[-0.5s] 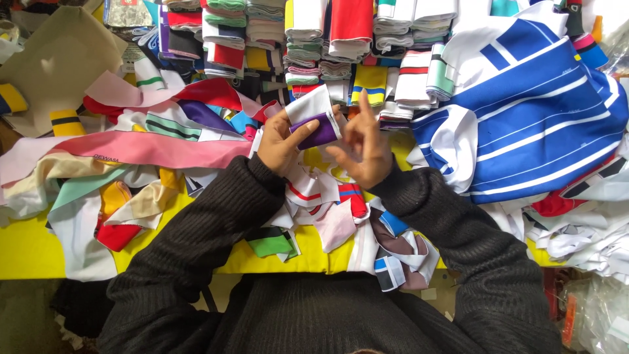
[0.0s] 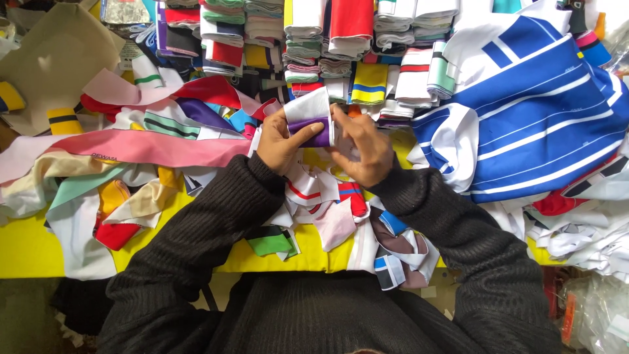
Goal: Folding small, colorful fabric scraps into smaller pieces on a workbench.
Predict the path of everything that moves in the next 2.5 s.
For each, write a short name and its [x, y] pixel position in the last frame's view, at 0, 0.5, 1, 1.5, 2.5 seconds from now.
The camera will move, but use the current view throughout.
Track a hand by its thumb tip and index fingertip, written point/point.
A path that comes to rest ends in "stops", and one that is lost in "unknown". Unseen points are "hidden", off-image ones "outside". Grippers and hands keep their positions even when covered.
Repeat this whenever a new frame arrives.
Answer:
white and purple fabric piece: [310, 118] [316, 127] [329, 125] [320, 120] [318, 132]
left hand: [321, 126]/[315, 106] [325, 131]/[322, 112] [329, 137]/[330, 107] [326, 133]/[323, 106] [319, 126]/[307, 98]
right hand: [329, 147]/[337, 113] [336, 155]/[328, 147] [345, 131]/[340, 123] [336, 134]/[333, 123] [335, 162]/[326, 146]

